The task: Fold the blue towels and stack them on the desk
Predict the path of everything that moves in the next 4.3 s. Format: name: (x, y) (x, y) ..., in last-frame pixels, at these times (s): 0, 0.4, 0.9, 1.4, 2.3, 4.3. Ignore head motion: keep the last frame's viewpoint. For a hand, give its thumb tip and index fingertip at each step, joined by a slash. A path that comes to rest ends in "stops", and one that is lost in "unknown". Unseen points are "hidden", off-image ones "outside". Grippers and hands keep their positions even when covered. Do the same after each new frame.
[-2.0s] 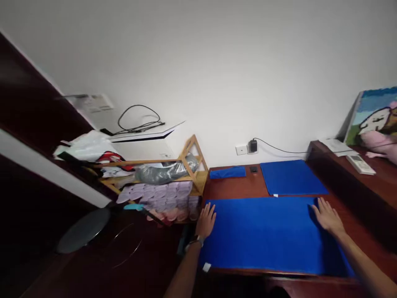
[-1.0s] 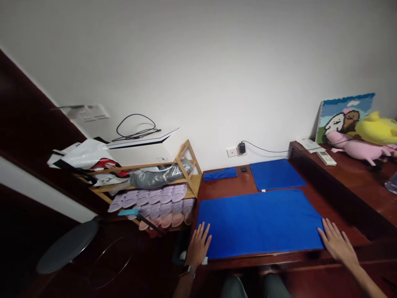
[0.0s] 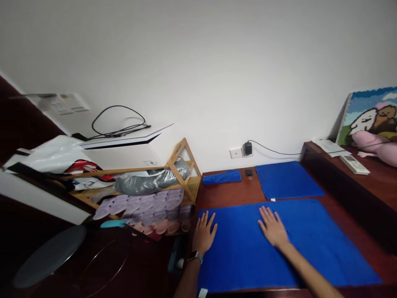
left hand: (215, 225)/(214, 213) (214, 224)/(213, 212) (214, 222)/(212, 212) (214, 222)/(211, 212) (213, 220)/(208, 209) (360, 271)/(360, 262)
right hand: (260, 221)/(261, 208) (314, 211)/(317, 202) (297, 209)/(298, 204) (244, 222)/(245, 210) (313, 209)/(313, 201) (325, 202)/(317, 200)

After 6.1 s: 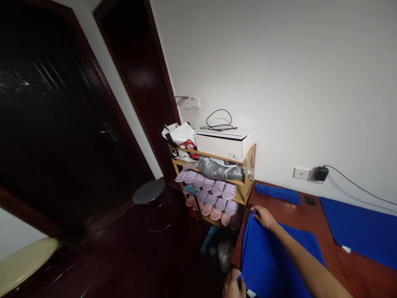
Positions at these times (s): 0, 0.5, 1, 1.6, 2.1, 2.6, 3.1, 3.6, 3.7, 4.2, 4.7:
blue towel: (276, 261) (282, 258) outside (330, 232) (306, 257) (309, 265) outside outside (339, 296) (324, 280) (324, 280)
left hand: (238, 278)/(243, 277) (243, 235)/(240, 235) (293, 233)/(280, 218) (285, 195)/(286, 193) (263, 272)/(273, 277) (261, 275)/(268, 278) outside (292, 293)/(291, 296) (280, 292)/(279, 294) (267, 289)/(270, 290) (330, 258)/(330, 245)
right hand: (255, 215)/(251, 213) (347, 233)/(336, 229) outside outside outside outside outside (301, 233)/(296, 231) (298, 249)/(292, 244) (344, 282)/(347, 268) (338, 257)/(340, 245)

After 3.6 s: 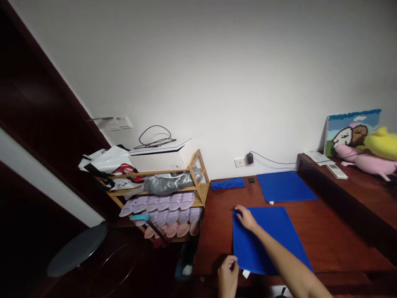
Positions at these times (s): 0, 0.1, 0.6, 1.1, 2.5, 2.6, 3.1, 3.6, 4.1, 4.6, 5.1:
blue towel: (270, 237) (266, 241) (257, 236) stops
left hand: (239, 259)/(239, 262) (234, 265)/(234, 267) (226, 270)/(230, 270) (264, 219)/(263, 209) (242, 218)/(239, 209) (235, 218)/(232, 210) (245, 214)/(243, 204) (240, 217)/(237, 208) (230, 218)/(227, 209) (269, 237)/(265, 223) (229, 240)/(225, 229)
right hand: (239, 211)/(236, 211) (240, 224)/(236, 223) (274, 230)/(276, 220) (270, 215)/(271, 207) (275, 215)/(275, 206) (273, 215)/(273, 206) (270, 213)/(271, 205) (271, 215)/(271, 207) (274, 226)/(274, 216) (276, 232)/(275, 221) (277, 233)/(277, 222)

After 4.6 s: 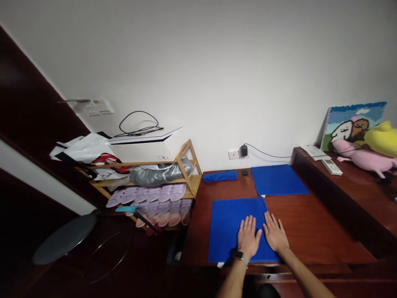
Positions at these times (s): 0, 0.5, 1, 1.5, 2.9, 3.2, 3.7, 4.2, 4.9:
blue towel: (241, 229) (241, 229) (241, 229) (241, 229) (251, 252) outside outside (280, 201) (272, 179)
left hand: (257, 231)/(254, 217) (217, 233)/(214, 222) (261, 242)/(259, 225) (218, 244)/(216, 230) (204, 256)/(207, 253) (199, 269)/(201, 249) (225, 297)/(225, 279) (249, 174)/(248, 174) (260, 191)/(263, 192)
right hand: (265, 225)/(264, 214) (265, 226)/(266, 215) (266, 240)/(266, 226) (266, 239)/(266, 225) (299, 253)/(289, 244) (348, 261)/(326, 241) outside (316, 171)/(314, 173) (305, 189)/(302, 188)

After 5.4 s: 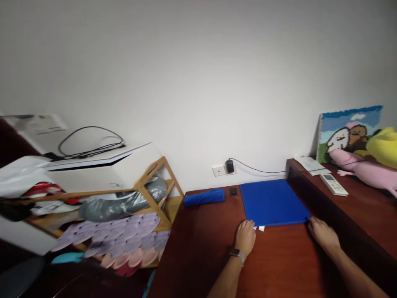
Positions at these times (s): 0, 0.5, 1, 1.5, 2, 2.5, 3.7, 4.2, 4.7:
blue towel: (204, 197) (204, 197) (204, 203) (154, 210) outside outside (239, 265) (239, 289) (242, 288)
left hand: (252, 231)/(256, 223) (178, 262)/(184, 250) (179, 266)/(185, 251) (176, 256)/(172, 241) (186, 285)/(195, 275) outside outside/(103, 292) outside outside
right hand: (309, 225)/(305, 222) (231, 222)/(229, 222) (189, 209)/(189, 201) (153, 173)/(148, 157) unknown

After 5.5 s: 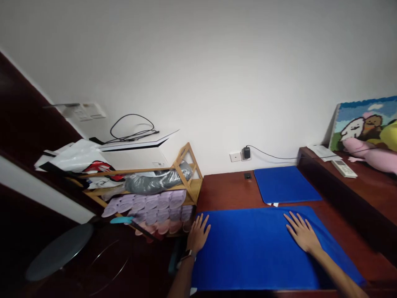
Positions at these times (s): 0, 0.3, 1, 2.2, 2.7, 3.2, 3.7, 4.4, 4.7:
left hand: (208, 226)/(208, 215) (209, 224)/(208, 213) (211, 221)/(208, 211) (209, 219)/(208, 210) (210, 217)/(209, 209) stops
right hand: (288, 227)/(285, 215) (265, 220)/(264, 210) (300, 216)/(302, 207) (305, 216)/(308, 206) (292, 209)/(293, 203) (296, 214)/(297, 204) (272, 212)/(272, 202) (308, 214)/(310, 205) (307, 212)/(308, 204)

